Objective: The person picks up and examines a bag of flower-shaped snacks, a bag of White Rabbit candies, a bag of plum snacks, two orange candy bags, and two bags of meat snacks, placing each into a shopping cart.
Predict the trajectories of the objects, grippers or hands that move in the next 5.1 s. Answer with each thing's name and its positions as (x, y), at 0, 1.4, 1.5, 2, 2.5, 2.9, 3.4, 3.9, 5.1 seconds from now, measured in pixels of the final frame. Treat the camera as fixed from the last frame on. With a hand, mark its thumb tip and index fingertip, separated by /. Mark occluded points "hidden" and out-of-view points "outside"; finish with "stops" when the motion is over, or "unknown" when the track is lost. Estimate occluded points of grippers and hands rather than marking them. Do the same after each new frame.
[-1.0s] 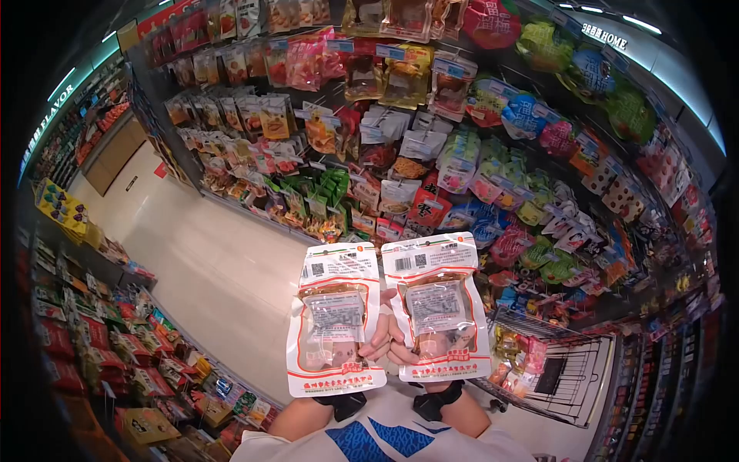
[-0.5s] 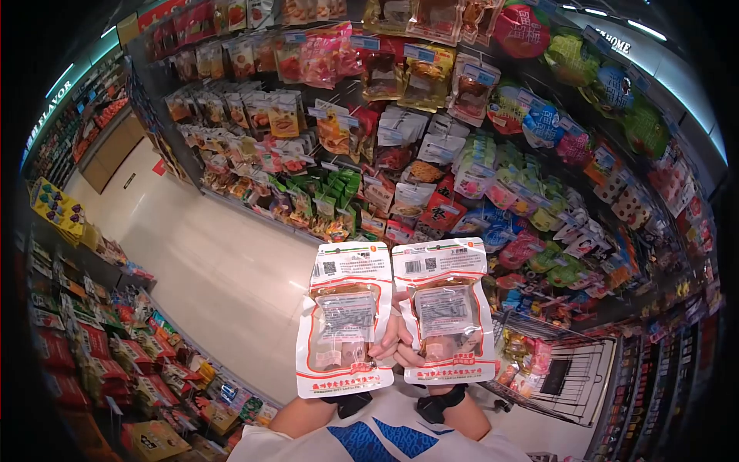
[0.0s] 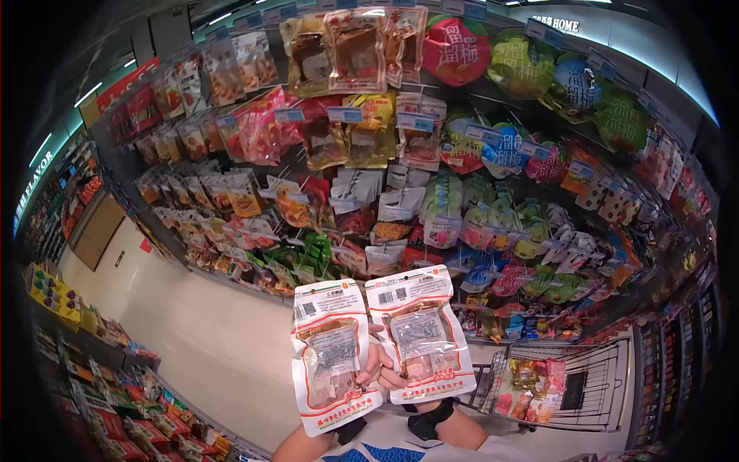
white and red meat snack bag: (334, 356) (378, 145) (374, 144) (368, 141) (368, 125) (371, 159) (414, 159) (421, 143) (423, 112)
white and red meat snack bag: (420, 334) (430, 160) (425, 155) (416, 136) (419, 129) (418, 116) (419, 113) (419, 113) hidden
left hand: (329, 336)/(355, 325) (378, 147)/(409, 142) (376, 151)/(407, 146) (368, 151)/(399, 147) (372, 138)/(406, 137) (376, 168)/(389, 171) (401, 172)/(393, 171) (408, 155)/(403, 140) (429, 134)/(430, 112)
right hand: (425, 340)/(392, 368) (435, 191)/(456, 181) (431, 188)/(452, 176) (422, 173)/(447, 158) (423, 161)/(443, 150) (426, 150)/(441, 140) (428, 162)/(428, 157) (434, 136)/(422, 145) (443, 137)/(438, 139)

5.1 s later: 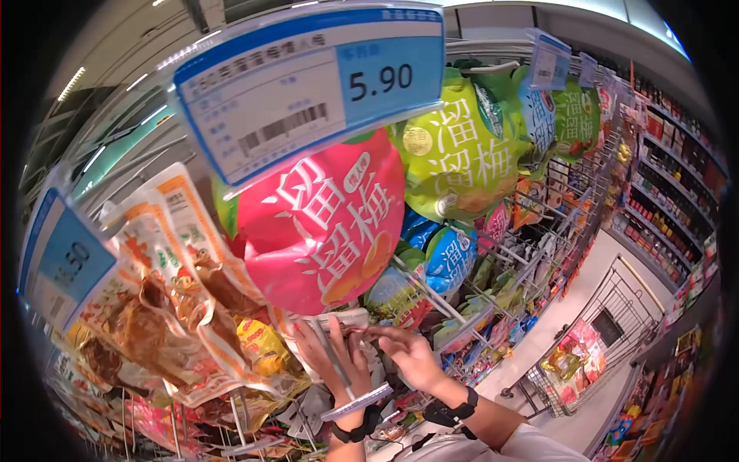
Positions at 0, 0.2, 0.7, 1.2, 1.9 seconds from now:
white and red meat snack bag: (335, 341) (340, 336) (366, 304) hidden hidden
left hand: (356, 339)/(336, 315) (358, 334)/(336, 312) (454, 372)/(440, 357) (563, 369)/(559, 355) (569, 364)/(564, 358)
right hand: (383, 339)/(373, 337) (429, 363)/(424, 353) (557, 354)/(553, 350) (613, 355)/(610, 350) (631, 352)/(631, 351)

